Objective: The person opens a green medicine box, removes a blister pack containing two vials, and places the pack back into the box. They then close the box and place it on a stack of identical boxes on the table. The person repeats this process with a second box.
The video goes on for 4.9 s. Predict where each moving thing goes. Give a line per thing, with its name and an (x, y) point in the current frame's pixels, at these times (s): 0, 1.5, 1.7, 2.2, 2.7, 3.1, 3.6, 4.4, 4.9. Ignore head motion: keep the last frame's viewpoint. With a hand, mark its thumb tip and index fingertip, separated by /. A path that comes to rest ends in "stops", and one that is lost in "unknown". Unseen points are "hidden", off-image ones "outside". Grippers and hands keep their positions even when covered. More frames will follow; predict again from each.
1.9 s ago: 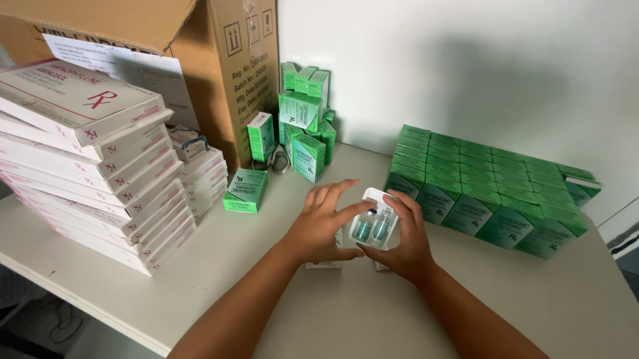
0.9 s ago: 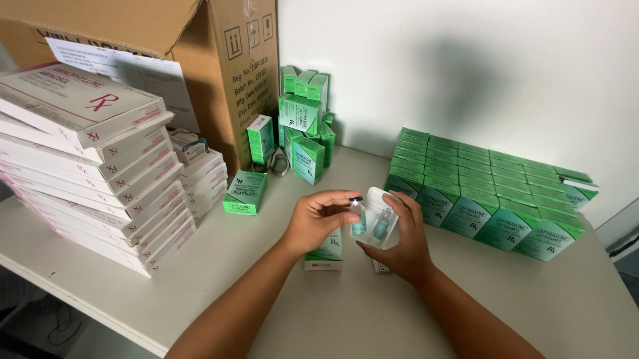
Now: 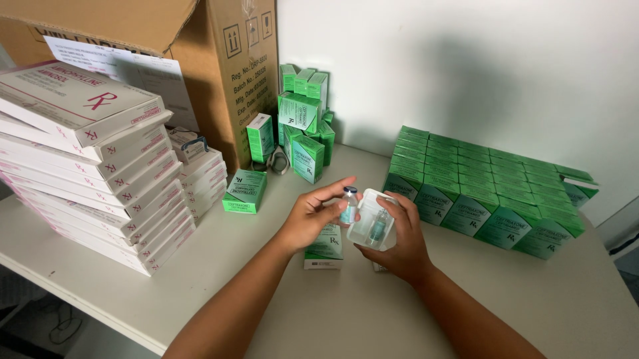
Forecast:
white plastic blister tray: (373, 220) (371, 223) (371, 224) (370, 229) (371, 223) (364, 234) (370, 225) (363, 227) (363, 228)
glass vial with dark blue cap: (348, 205) (349, 204) (354, 216) (356, 229) (360, 229) (353, 233) (359, 228) (354, 233) (354, 234)
clear glass ampoule: (378, 227) (376, 230) (375, 231) (371, 239) (377, 231) (367, 241) (370, 229) (349, 200) (348, 201)
left hand: (344, 204)/(352, 179) (350, 215)/(351, 189) (361, 229)/(358, 201) (370, 234)/(364, 210) (363, 251)/(368, 216) (371, 244)/(365, 223) (368, 235)/(364, 220) (344, 198)/(350, 178) (349, 203)/(350, 180)
right hand: (362, 247)/(379, 199) (360, 249)/(376, 203) (361, 251)/(374, 206) (354, 257)/(378, 206) (362, 249)/(386, 201) (352, 261)/(367, 213) (359, 253)/(384, 202) (355, 257)/(378, 205) (355, 257)/(376, 206)

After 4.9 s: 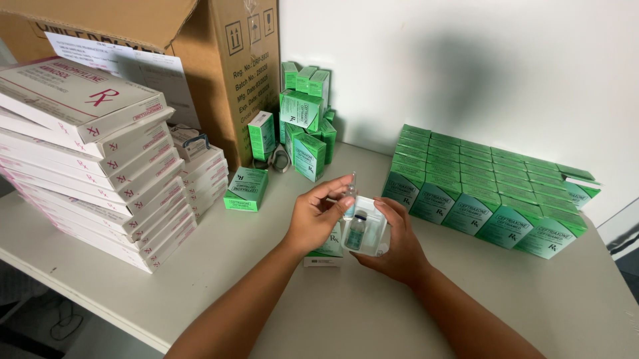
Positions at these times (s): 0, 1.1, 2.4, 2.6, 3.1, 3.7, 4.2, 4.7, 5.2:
white plastic blister tray: (364, 226) (366, 229) (371, 234) (382, 216) (385, 209) (386, 209) (385, 207) (377, 219) (371, 223)
glass vial with dark blue cap: (355, 232) (353, 239) (367, 226) (369, 224) (375, 212) (376, 212) (375, 207) (367, 215) (360, 224)
clear glass ampoule: (350, 199) (353, 206) (371, 238) (383, 228) (390, 218) (391, 217) hidden hidden hidden
folded white paper leaflet: (379, 267) (379, 267) (379, 267) (379, 267) (383, 270) (388, 273) (380, 233) (372, 230) (375, 231)
left hand: (351, 201)/(352, 178) (345, 197)/(351, 173) (371, 237)/(381, 209) (377, 240)/(373, 220) (372, 273)/(388, 270) (378, 288)/(393, 269) (379, 251)/(386, 216) (375, 242)/(365, 217) (380, 246)/(365, 210)
right hand: (357, 255)/(378, 204) (356, 255)/(375, 207) (355, 257)/(376, 207) (363, 245)/(394, 196) (369, 234)/(407, 188) (368, 233)/(405, 189) (369, 232)/(402, 191) (361, 248)/(386, 203) (358, 252)/(385, 205)

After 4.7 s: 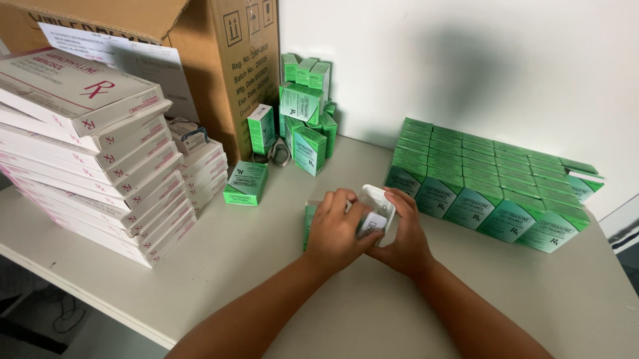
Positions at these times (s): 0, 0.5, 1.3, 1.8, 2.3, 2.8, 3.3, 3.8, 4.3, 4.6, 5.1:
white plastic blister tray: (378, 212) (372, 217) (363, 214) (393, 194) (419, 193) (397, 199) (389, 204) (379, 205) (370, 207) (364, 203) hidden
glass vial with dark blue cap: (369, 209) (361, 218) (352, 214) (384, 194) (407, 185) (387, 191) (377, 205) hidden hidden hidden hidden
folded white paper leaflet: (373, 223) (376, 225) (367, 219) (393, 202) (414, 202) (395, 205) (386, 212) hidden hidden hidden hidden
green medicine box: (310, 222) (310, 222) (310, 222) (326, 233) (362, 203) (370, 209) (374, 210) (379, 210) (375, 209) (371, 214) (370, 213)
left hand: (376, 235)/(367, 210) (381, 239)/(366, 203) (372, 227)/(363, 206) (345, 218)/(299, 200) (348, 233)/(348, 182) (354, 230)/(361, 179) (361, 231)/(361, 181) (365, 233)/(361, 182) (374, 238)/(348, 177) (369, 228)/(334, 183) (366, 215)/(355, 194)
right hand: (362, 241)/(388, 196) (359, 245)/(387, 199) (362, 239)/(363, 217) (383, 210)/(388, 196) (402, 203)/(409, 190) (386, 208)/(403, 194) (378, 217)/(385, 199) (376, 215)/(382, 198) (367, 223)/(386, 186) (377, 217)/(405, 197) (378, 215)/(382, 202)

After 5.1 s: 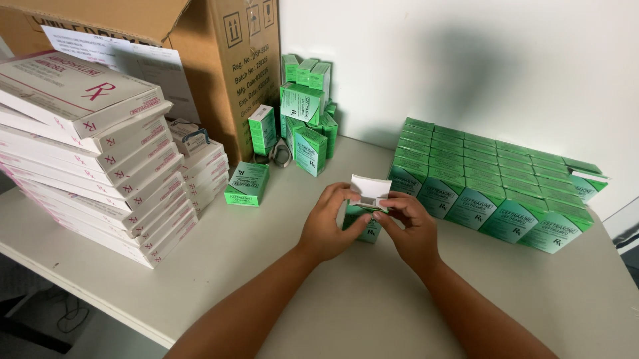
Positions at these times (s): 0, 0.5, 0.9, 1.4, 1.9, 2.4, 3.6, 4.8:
left hand: (366, 217)/(355, 197) (348, 194)/(355, 200) (351, 196)/(355, 203) (353, 204)/(356, 194) (353, 206)/(357, 199) (357, 209)/(357, 201) (360, 227)/(353, 205) (351, 246)/(355, 187)
right hand: (379, 217)/(382, 204) (387, 210)/(384, 212) (393, 206)/(384, 206) (387, 206)/(395, 198) (386, 209)/(381, 199) (388, 208)/(381, 202) (373, 227)/(378, 202) (362, 252)/(374, 186)

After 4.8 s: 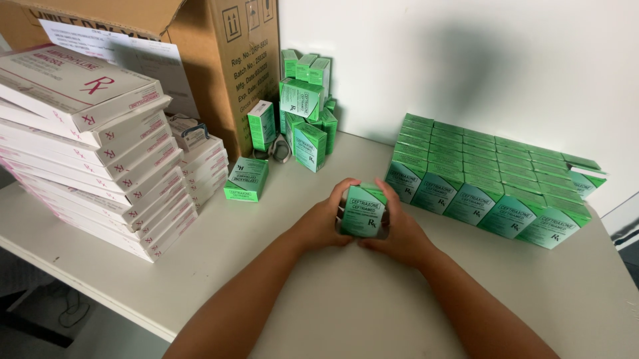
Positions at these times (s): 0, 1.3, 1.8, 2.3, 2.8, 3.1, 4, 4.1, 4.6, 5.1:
green medicine box: (362, 211) (364, 224) (363, 213) (362, 207) (359, 216) (351, 219) (354, 223) (353, 223) (359, 213) (361, 220)
left hand: (352, 242)/(357, 182) (360, 258)/(371, 188) (347, 241)/(352, 178) (367, 246)/(350, 171) (355, 238)/(366, 191) (344, 235)/(370, 192) (353, 212)/(362, 203) (352, 212)/(360, 204) (345, 197)/(358, 191) (353, 202)/(358, 184)
right hand: (363, 248)/(376, 181) (359, 252)/(381, 184) (366, 241)/(384, 194) (361, 242)/(383, 203) (359, 242)/(364, 207) (359, 236)/(361, 212) (366, 231)/(375, 199) (368, 229)/(373, 201) (370, 220)/(379, 183) (374, 215)/(380, 188)

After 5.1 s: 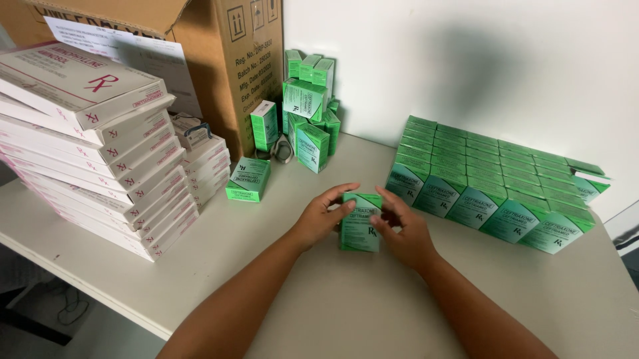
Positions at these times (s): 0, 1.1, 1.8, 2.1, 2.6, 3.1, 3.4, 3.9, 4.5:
green medicine box: (360, 221) (361, 227) (362, 205) (380, 210) (549, 283) (605, 268) (591, 226) (574, 207) (572, 202)
left hand: (353, 203)/(358, 186) (358, 206)/(362, 194) (372, 219)/(343, 175) (379, 247)/(357, 186) (525, 335)/(524, 255) (588, 355)/(575, 281) (589, 346)/(586, 285) (584, 337)/(591, 294) (583, 339)/(595, 311)
right hand: (374, 217)/(379, 190) (355, 260)/(374, 191) (370, 227)/(379, 181) (392, 227)/(397, 188) (548, 303)/(570, 272) (610, 283)/outside (593, 243)/(611, 212) (574, 222)/(594, 189) (577, 220)/(572, 187)

